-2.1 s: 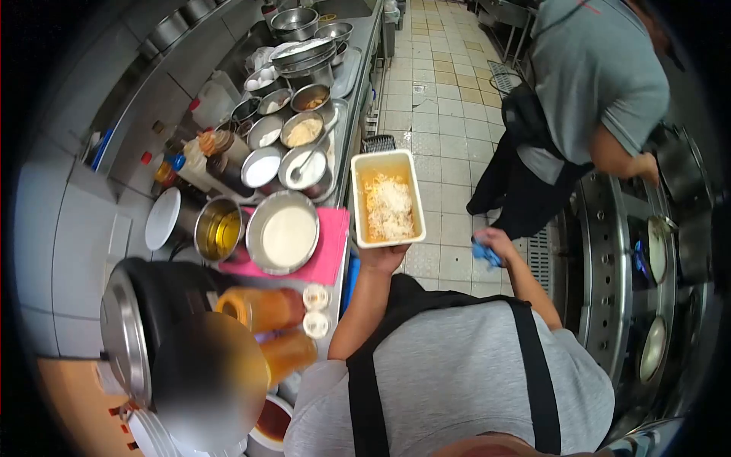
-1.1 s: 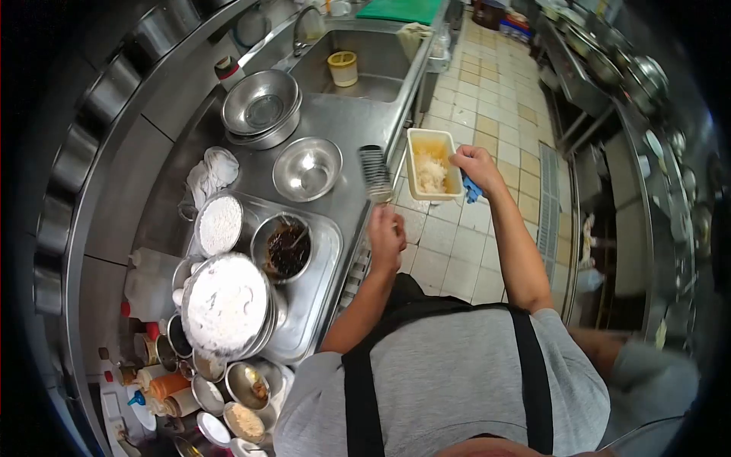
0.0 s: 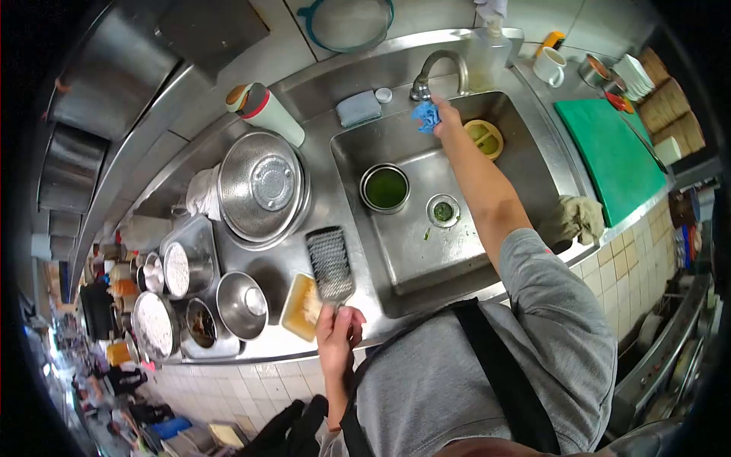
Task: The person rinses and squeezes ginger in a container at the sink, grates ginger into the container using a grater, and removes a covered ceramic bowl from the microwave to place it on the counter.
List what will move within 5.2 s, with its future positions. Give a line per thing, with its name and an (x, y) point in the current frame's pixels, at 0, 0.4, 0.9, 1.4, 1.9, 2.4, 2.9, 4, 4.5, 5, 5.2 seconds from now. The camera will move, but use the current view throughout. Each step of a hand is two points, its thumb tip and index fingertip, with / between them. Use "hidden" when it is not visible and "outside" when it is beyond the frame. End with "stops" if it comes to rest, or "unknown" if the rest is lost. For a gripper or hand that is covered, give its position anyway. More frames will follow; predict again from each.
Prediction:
flat metal hand grater: (330, 265) (423, 186) (444, 158) (436, 178) (353, 191) (261, 211) stops
blue disposable glove: (426, 115) (440, 172) (454, 206) (433, 203) (431, 184) (442, 169) (452, 187) (439, 169) (455, 172) (429, 188) (437, 215)
left hand: (344, 308)/(349, 309) (434, 211)/(435, 210) (452, 176)/(446, 164) (429, 192)/(425, 180) (322, 209)/(315, 200) (367, 174)/(359, 163) (443, 163)/(451, 165) (444, 178)/(435, 161) (461, 183)/(448, 165) (414, 173)/(410, 169) (448, 193)/(451, 190)
right hand: (431, 94)/(427, 99) (434, 154)/(436, 148) (458, 187)/(453, 188) (435, 182)/(431, 176) (425, 176)/(426, 172) (433, 160)/(432, 155) (422, 201)/(430, 198) (452, 167)/(449, 157) (476, 160)/(468, 155) (432, 173)/(433, 154) (439, 204)/(422, 195)

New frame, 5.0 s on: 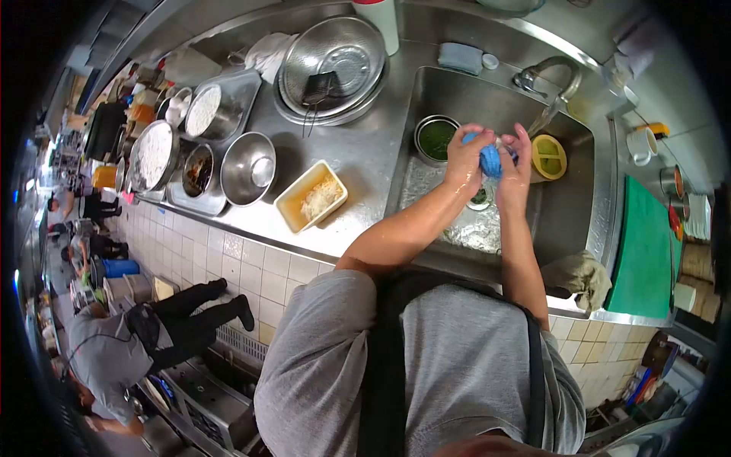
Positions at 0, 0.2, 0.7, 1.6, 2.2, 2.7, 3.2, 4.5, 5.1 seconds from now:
white rectangular container of grated ginger: (311, 197) (311, 197) (311, 197) (311, 197) (313, 197) (455, 189) (486, 191) (475, 185) (479, 188)
blue disposable glove: (489, 159) (484, 185) (472, 148) (348, 82) stops
left hand: (487, 135)/(484, 130) (509, 171)/(513, 170) (482, 145)/(487, 152) (276, 137)/(275, 132) (295, 208)/(294, 198) (429, 171)/(432, 152) (455, 159)/(487, 168) (448, 159)/(475, 172) (452, 160)/(482, 172)
right hand: (503, 146)/(513, 131) (495, 175)/(483, 158) (450, 187)/(452, 188) (497, 152)/(493, 153) (528, 111)/(536, 90) (493, 182)/(483, 166) (526, 196)/(525, 178) (465, 201)/(465, 199) (441, 221)/(458, 196)

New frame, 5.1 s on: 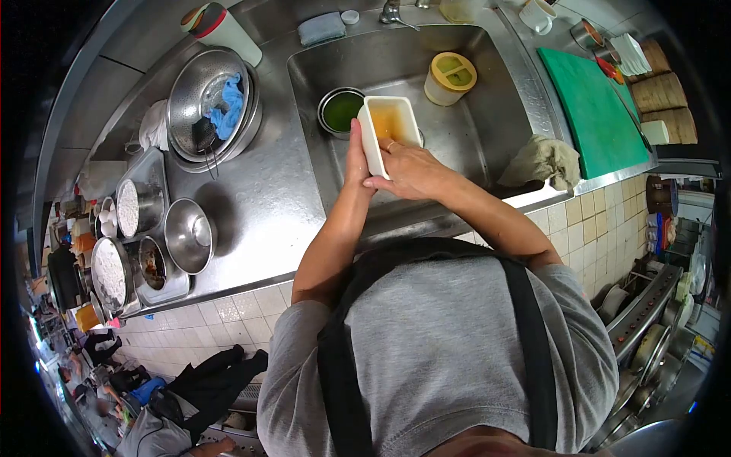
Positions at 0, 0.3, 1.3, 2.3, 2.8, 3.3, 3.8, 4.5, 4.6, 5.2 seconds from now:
white rectangular container of grated ginger: (389, 131) (388, 142) (397, 151) (407, 153) (405, 155) (442, 126) (424, 114) (409, 96) (405, 93) (383, 95)
curved metal faucet with lever: (396, 11) (396, 11) (396, 11) (396, 11) (396, 11) outside (373, 1) outside (388, 2) (402, 1)
left hand: (351, 121)/(387, 116) (354, 131)/(386, 129) (368, 140)/(388, 142) (391, 140)/(405, 149) (388, 140)/(404, 149) (424, 42)/(427, 33) (419, 33)/(420, 30) (410, 26)/(413, 20) (415, 25)/(417, 15) (402, 61)/(398, 60)
right hand: (369, 182)/(374, 150) (370, 185)/(378, 165) (385, 170)/(395, 183) (414, 140)/(410, 162) (411, 141)/(411, 159) (470, 104)/(456, 120) (426, 106)/(437, 122) (400, 100)/(417, 111) (395, 99)/(413, 109) (380, 104)/(391, 106)

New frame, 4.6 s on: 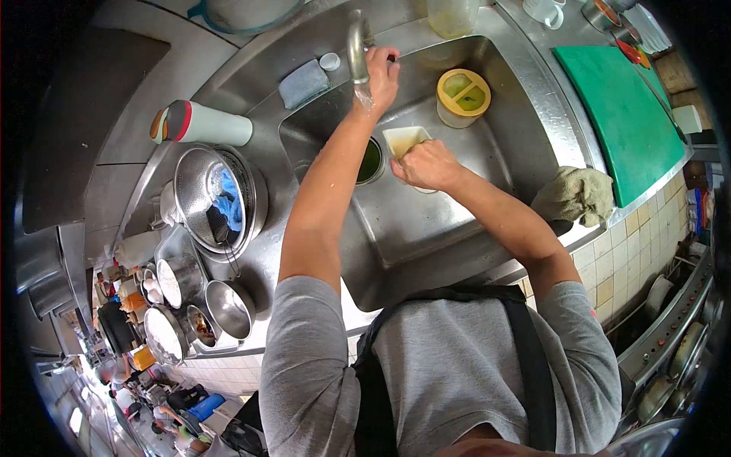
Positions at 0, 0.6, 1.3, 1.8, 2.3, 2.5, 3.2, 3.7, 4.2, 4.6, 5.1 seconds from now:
white rectangular container of grated ginger: (408, 149) (383, 155) (467, 175) (480, 186) (491, 192) (449, 207) (338, 290) (314, 315) (291, 321) (297, 311) (295, 314)
curved metal faucet with lever: (359, 43) (375, 37) (365, 63) (368, 74) stops
left hand: (399, 64)/(398, 51) (395, 115)/(391, 112) (394, 83)/(401, 63) (422, 217)/(423, 200) (420, 238)/(419, 220) (416, 236)/(413, 227) (307, 310)/(323, 275) (290, 331)/(298, 302) (274, 334)/(280, 311) (275, 324)/(282, 300) (280, 322)/(281, 306)
right hand: (396, 165)/(419, 169) (381, 171)/(395, 167) (479, 146)/(477, 164) (472, 161)/(485, 164) (477, 176)/(494, 176) (441, 204)/(458, 206) (320, 310)/(292, 303) (305, 347)/(297, 339) (301, 353)/(297, 345) (299, 334)/(290, 327) (283, 347)/(275, 341)

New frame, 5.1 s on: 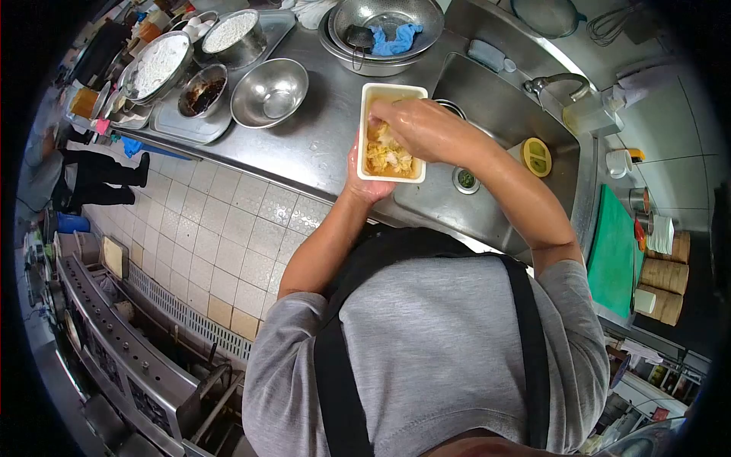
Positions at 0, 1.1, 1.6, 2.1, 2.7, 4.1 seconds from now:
right hand: (386, 133)/(381, 123) (399, 143)/(395, 134) (395, 131)/(392, 129) (397, 140)/(392, 132) (401, 132)/(394, 126) (404, 137)/(392, 135)

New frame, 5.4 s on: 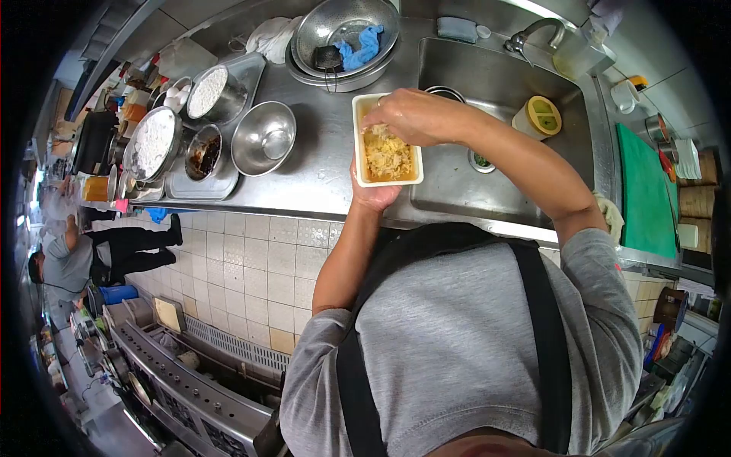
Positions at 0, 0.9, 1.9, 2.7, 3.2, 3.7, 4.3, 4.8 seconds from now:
left hand: (357, 141)/(386, 128) (353, 138)/(381, 123) (357, 139)/(388, 126) (351, 141)/(378, 126) (346, 146)/(371, 126) stops
right hand: (389, 131)/(369, 126) (391, 147)/(387, 143) (396, 143)/(393, 140) (399, 150)/(393, 134) (386, 138)/(368, 129) (370, 143)/(357, 133) (381, 157)/(377, 149) (380, 148)/(377, 139)

